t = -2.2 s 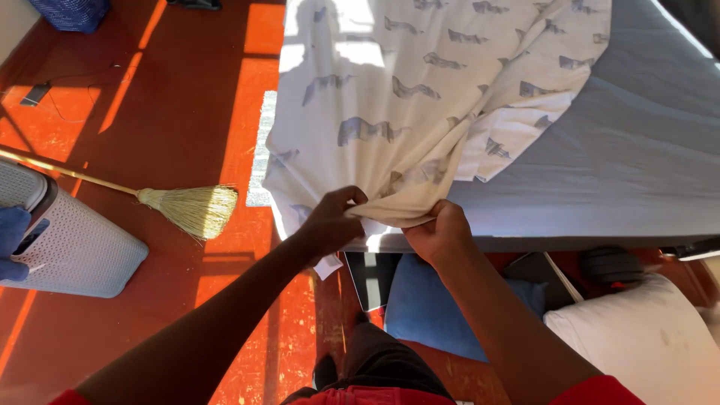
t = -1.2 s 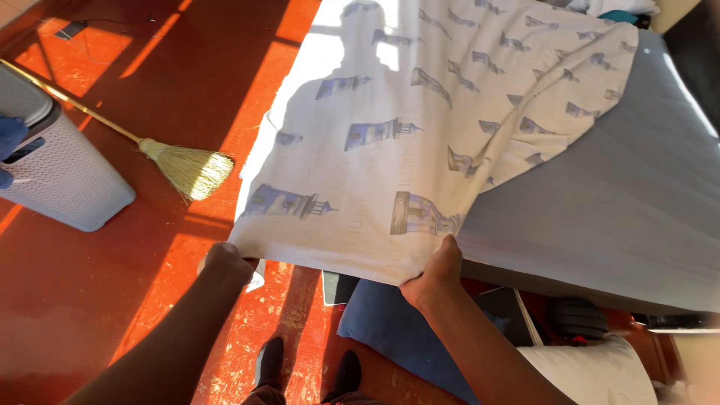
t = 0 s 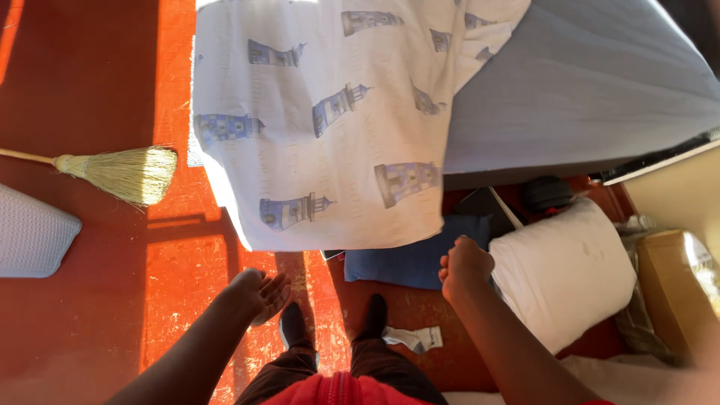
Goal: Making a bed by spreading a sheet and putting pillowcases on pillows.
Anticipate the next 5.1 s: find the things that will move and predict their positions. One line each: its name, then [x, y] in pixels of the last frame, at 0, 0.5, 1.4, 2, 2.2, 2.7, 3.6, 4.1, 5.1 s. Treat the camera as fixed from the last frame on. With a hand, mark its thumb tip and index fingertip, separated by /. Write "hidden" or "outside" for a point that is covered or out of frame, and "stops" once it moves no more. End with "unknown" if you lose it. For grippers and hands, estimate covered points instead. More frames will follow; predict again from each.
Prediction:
lighthouse-print bed sheet: [332, 107] [332, 107] [332, 107] [332, 107] [332, 107] [332, 107] [456, 5] [521, 20] [554, 74]
left hand: [259, 276]/[274, 278] [381, 213]/[383, 216] [584, 99]/[579, 106] [529, 76]/[524, 87] [513, 70]/[507, 83] [519, 89]/[511, 97] [533, 75]/[527, 95] [675, 71]/[672, 84] [638, 115]/[625, 129]
right hand: [460, 235]/[455, 244] [556, 273]/[548, 277] outside/[716, 143] [687, 60]/[681, 65] [640, 43]/[633, 49] [518, 47]/[507, 59] [585, 31]/[573, 29] [704, 59]/[680, 65] outside

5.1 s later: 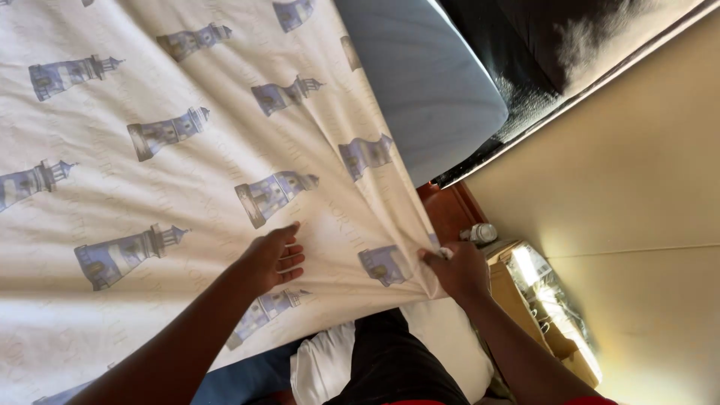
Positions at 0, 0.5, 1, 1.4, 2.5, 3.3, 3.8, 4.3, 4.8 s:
lighthouse-print bed sheet: [180, 169] [182, 153] [195, 99] [247, 52] [211, 77] [56, 43] stops
left hand: [292, 224]/[294, 239] [280, 241]/[285, 250] [317, 182]/[324, 188] [341, 158]/[348, 163] [299, 181]/[307, 188] [109, 324]/[129, 321] outside unknown
right hand: [418, 258]/[436, 262] [410, 179]/[423, 172] [420, 132]/[413, 131] [459, 80]/[469, 93] [484, 117]/[486, 120] [218, 194]/[221, 202] outside outside unknown

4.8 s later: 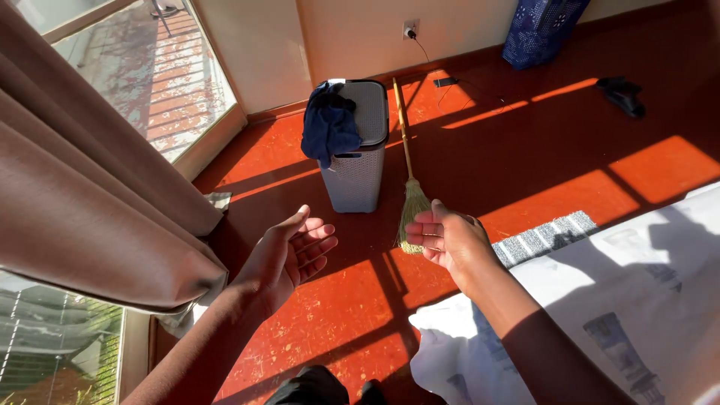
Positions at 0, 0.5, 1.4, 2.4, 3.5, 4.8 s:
left hand: [303, 209]/[321, 223] [391, 47]/[402, 74] outside outside outside unknown
right hand: [437, 203]/[422, 219] [520, 100]/[495, 120] outside outside outside unknown

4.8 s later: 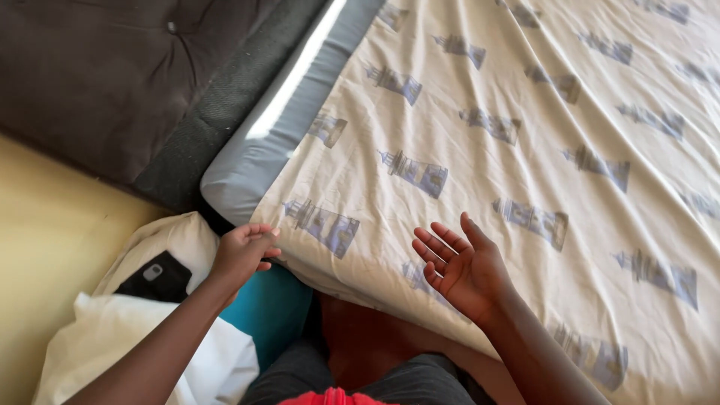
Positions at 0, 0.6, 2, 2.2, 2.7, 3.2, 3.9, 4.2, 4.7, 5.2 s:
lighthouse-print bed sheet: [529, 163] [397, 116] [51, 225] stops
crumpled white cloth: [146, 354] [146, 354] [146, 354] [146, 354] [154, 379] outside outside outside stops
teal pillow: [270, 309] [270, 309] [270, 309] [270, 309] [270, 309] [270, 309] [270, 309] [270, 309] [270, 309] [272, 294]
left hand: [275, 229]/[273, 229] [284, 213]/[284, 222] [160, 358]/[140, 358] outside outside unknown
right hand: [465, 214]/[432, 225] [430, 221]/[409, 229] [308, 248]/[302, 257] [266, 275]/[264, 286] outside/[170, 340] outside outside outside [198, 339]/[206, 339] [252, 303]/[264, 316]

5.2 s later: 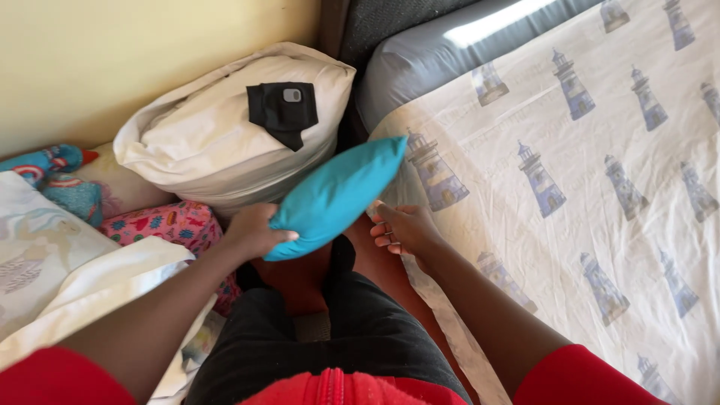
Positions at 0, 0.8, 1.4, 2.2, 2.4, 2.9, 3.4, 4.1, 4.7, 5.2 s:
teal pillow: [335, 197] outside outside outside stops
black fabric strap with gray device: [282, 110] [282, 110] [282, 110] [282, 110] [282, 110] [235, 117] outside outside stops
pillow in white pillowcase: [231, 129] [231, 129] [231, 129] [231, 129] [231, 129] [231, 129] [231, 129] [231, 129] [245, 135] [261, 143]
left hand: [292, 237]/[272, 218] outside outside [147, 152]/[159, 157] [210, 135]/[221, 137] [161, 170]/[173, 178] outside [4, 292]/[32, 288] [162, 179]/[159, 173] [186, 213]/[186, 202]
right hand: [378, 204]/[376, 221] outside unknown

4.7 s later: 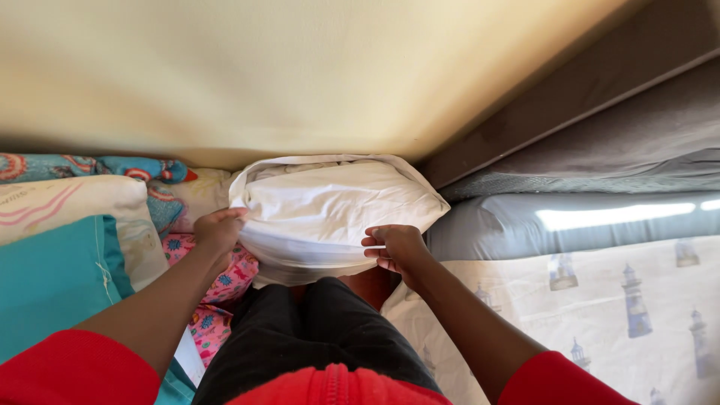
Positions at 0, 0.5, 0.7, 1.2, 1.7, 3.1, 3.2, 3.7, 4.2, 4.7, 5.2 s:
pillow in white pillowcase: [332, 214] [352, 236] [353, 243] [389, 276] [461, 328] [595, 285] [623, 282] [707, 218] [634, 191] [696, 239] outside
left hand: [247, 220]/[246, 213] [261, 268]/[263, 256] [266, 291]/[273, 281] [264, 331]/[275, 324] [252, 259]/[256, 341] outside outside outside [557, 319]/[539, 304] [685, 321]/[675, 262] outside
right hand: [377, 236]/[366, 236] [315, 262]/[311, 288] [305, 263]/[298, 322] [286, 308]/[290, 331] [422, 360]/outside outside outside outside outside outside outside

